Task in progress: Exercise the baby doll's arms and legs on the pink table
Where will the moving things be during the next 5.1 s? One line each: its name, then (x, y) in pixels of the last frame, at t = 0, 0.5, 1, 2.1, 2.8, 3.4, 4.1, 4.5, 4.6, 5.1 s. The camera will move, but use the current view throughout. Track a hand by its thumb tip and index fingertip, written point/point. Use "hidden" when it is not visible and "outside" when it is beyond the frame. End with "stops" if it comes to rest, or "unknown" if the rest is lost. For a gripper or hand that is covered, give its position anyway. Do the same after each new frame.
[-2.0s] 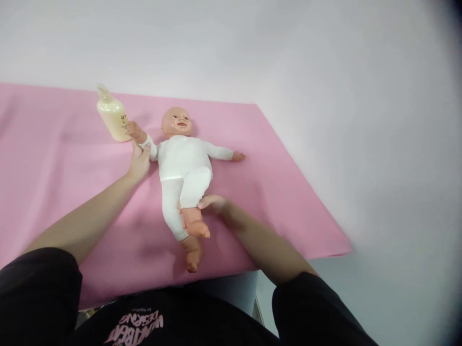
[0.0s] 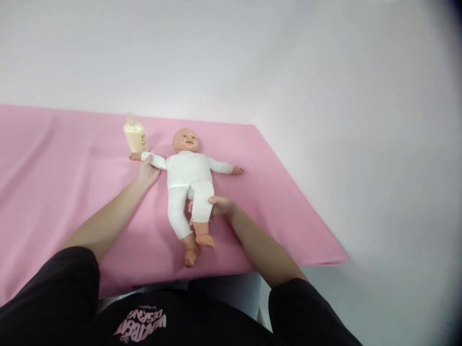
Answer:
left hand: (152, 155)/(153, 154) (150, 167)/(159, 165) (172, 203)/(180, 205) (172, 179)/(177, 191) (184, 241)/(189, 242) (170, 198)/(174, 211) (173, 251)/(193, 245) (153, 202)/(160, 218) (160, 193)/(163, 210) (164, 200)/(172, 218)

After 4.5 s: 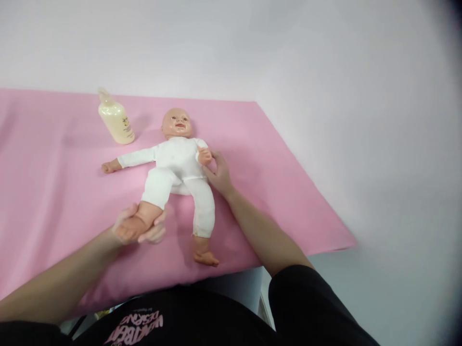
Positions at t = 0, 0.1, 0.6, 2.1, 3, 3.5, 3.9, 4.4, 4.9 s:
left hand: (141, 202)/(152, 220) (149, 190)/(155, 209) (155, 200)/(166, 218) (152, 216)/(167, 223) (140, 209)/(157, 220) (145, 192)/(159, 208) (150, 196)/(165, 209) (159, 223)/(175, 229) (154, 214)/(171, 223)
right hand: (203, 163)/(205, 151) (199, 167)/(200, 155) (197, 166)/(199, 154) (201, 164)/(205, 151) (214, 154)/(223, 142) (200, 165)/(201, 154) (199, 166)/(196, 156) (202, 162)/(207, 150) (203, 161)/(209, 150)

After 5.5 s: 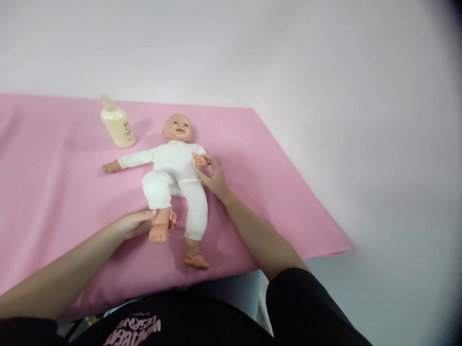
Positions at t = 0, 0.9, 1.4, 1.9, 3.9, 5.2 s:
left hand: (155, 212)/(169, 220) (162, 223)/(174, 225) (156, 250)/(171, 251) (142, 259)/(161, 261) (154, 210)/(168, 216) (145, 202)/(160, 216)
right hand: (198, 168)/(200, 159) (197, 169)/(198, 159) (205, 161)/(211, 150) (213, 156)/(223, 143) (196, 170)/(196, 158) (198, 169)/(200, 157)

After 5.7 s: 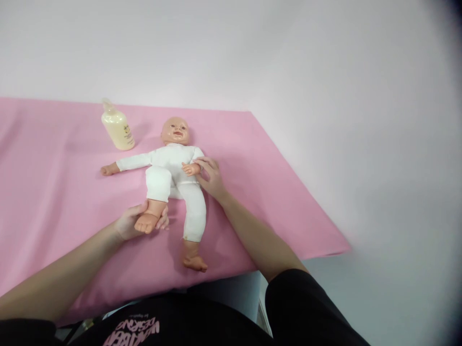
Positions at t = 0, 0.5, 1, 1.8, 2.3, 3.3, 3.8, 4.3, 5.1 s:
left hand: (146, 202)/(160, 216) (150, 221)/(164, 230) (151, 224)/(165, 231) (155, 230)/(168, 232) (159, 234)/(171, 236) (160, 235)/(175, 236) stops
right hand: (194, 172)/(192, 163) (198, 167)/(202, 156) (201, 164)/(207, 153) (199, 164)/(205, 154) stops

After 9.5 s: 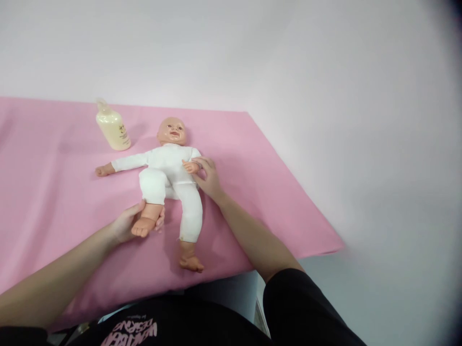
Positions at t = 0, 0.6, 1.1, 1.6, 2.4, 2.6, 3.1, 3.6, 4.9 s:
left hand: (147, 200)/(158, 217) (149, 228)/(165, 237) (159, 242)/(170, 249) (143, 197)/(152, 220) unknown
right hand: (192, 172)/(191, 161) (193, 169)/(196, 157) (207, 159)/(222, 144) (193, 171)/(193, 160) (191, 173)/(187, 162) (191, 172)/(191, 160) stops

